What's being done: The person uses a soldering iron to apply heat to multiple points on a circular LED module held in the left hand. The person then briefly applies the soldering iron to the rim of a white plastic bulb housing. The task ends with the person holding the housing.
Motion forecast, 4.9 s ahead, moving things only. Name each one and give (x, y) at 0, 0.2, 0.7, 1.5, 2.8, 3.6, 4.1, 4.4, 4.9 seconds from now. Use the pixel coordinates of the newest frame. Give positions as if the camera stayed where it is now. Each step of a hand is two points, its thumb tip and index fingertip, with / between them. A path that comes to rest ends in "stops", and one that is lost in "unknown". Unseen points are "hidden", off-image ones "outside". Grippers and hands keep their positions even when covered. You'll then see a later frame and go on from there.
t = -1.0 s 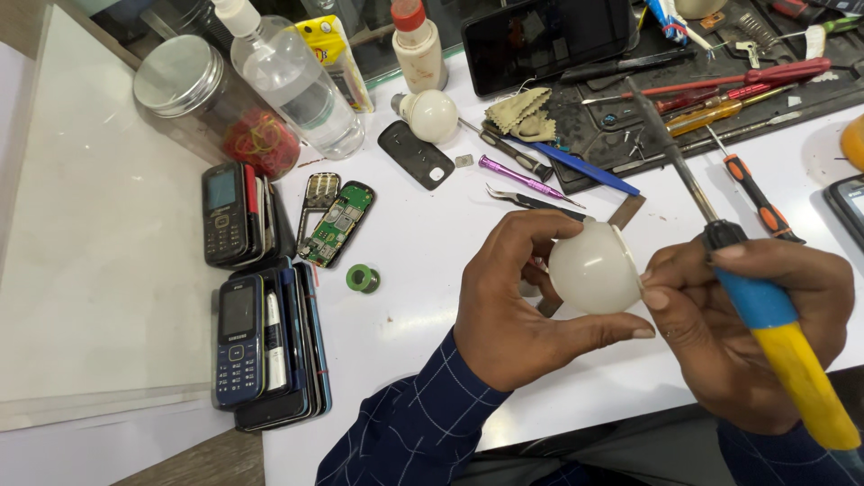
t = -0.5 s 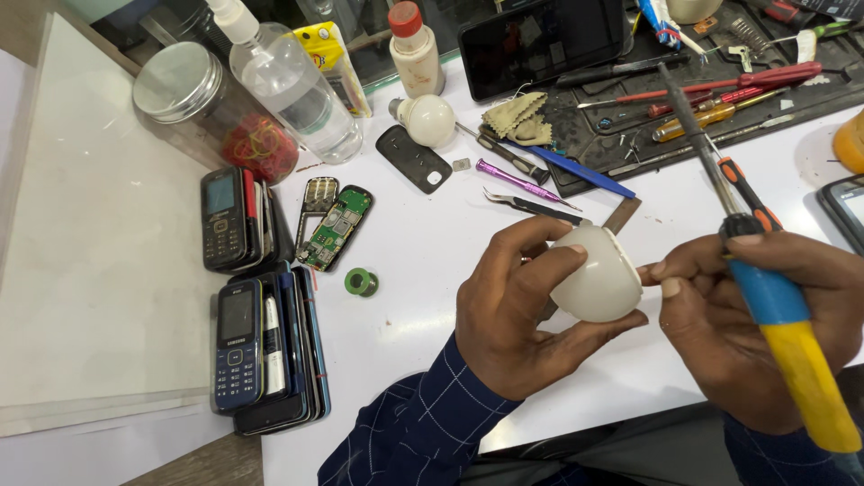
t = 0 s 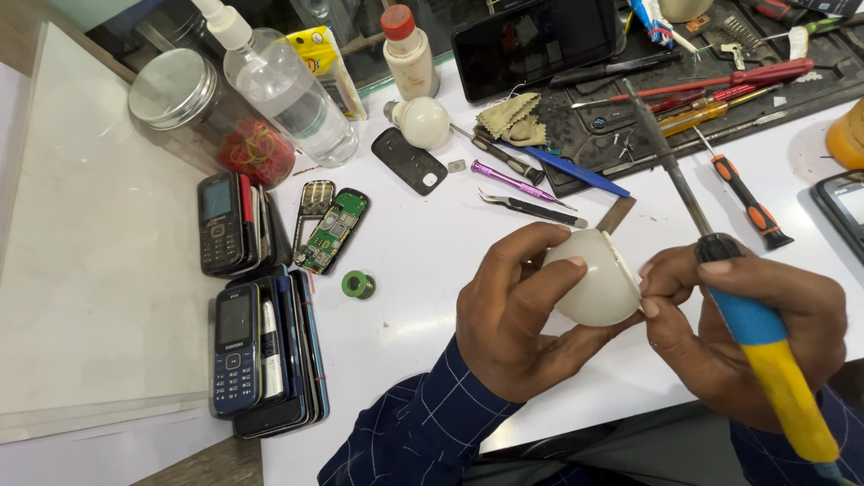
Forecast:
white plastic bulb dome housing: (594, 277) (597, 282) (609, 285) (447, 223) (432, 226) (511, 274) (505, 273) (518, 290) (504, 284)
blue and yellow soldering iron: (725, 262) (726, 259) (729, 257) (784, 234) (790, 239) (755, 275) (734, 279) (742, 268) (725, 281)
left hand: (622, 323)/(576, 257) (632, 329)/(577, 258) (644, 331)/(593, 265) (484, 249)/(430, 186) (465, 247)/(421, 187) (531, 339)/(507, 234) (526, 336)/(502, 226) (520, 345)/(524, 242) (513, 339)/(516, 239)
right hand: (650, 309)/(726, 261) (657, 306)/(734, 255) (666, 310)/(742, 250) (829, 267)/(786, 226) (836, 252)/(785, 234) (789, 292)/(754, 270) (763, 278)/(732, 274) (773, 284)/(739, 255) (754, 295)/(715, 257)

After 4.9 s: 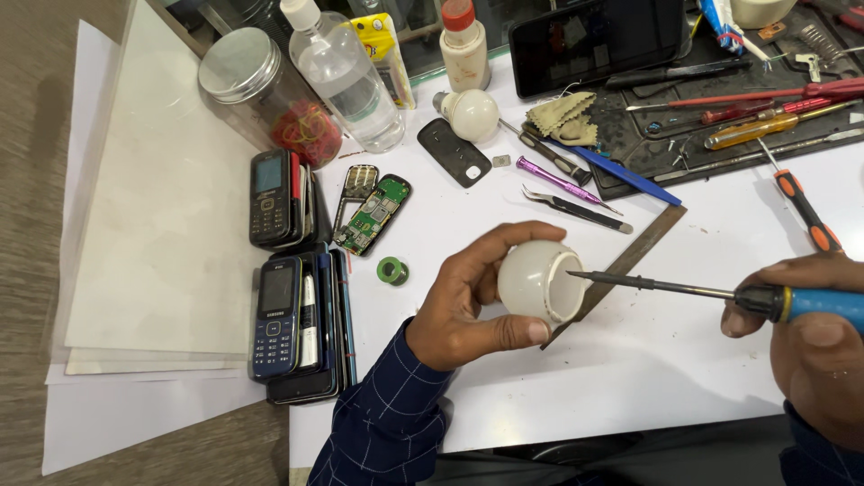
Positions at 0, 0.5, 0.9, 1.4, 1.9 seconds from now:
white plastic bulb dome housing: (541, 282) (538, 268) (545, 278) (533, 266) (529, 267)
blue and yellow soldering iron: (774, 302) (759, 337) (766, 315) (773, 307) (773, 316)
left hand: (547, 337)/(557, 238) (567, 327)/(551, 233) (570, 332)/(565, 249) (558, 323)/(539, 229) (559, 324)/(527, 234)
right hand: (806, 320)/(765, 277) (801, 345)/(762, 310) (785, 333)/(752, 283) (801, 321)/(768, 285) (807, 327)/(773, 298)

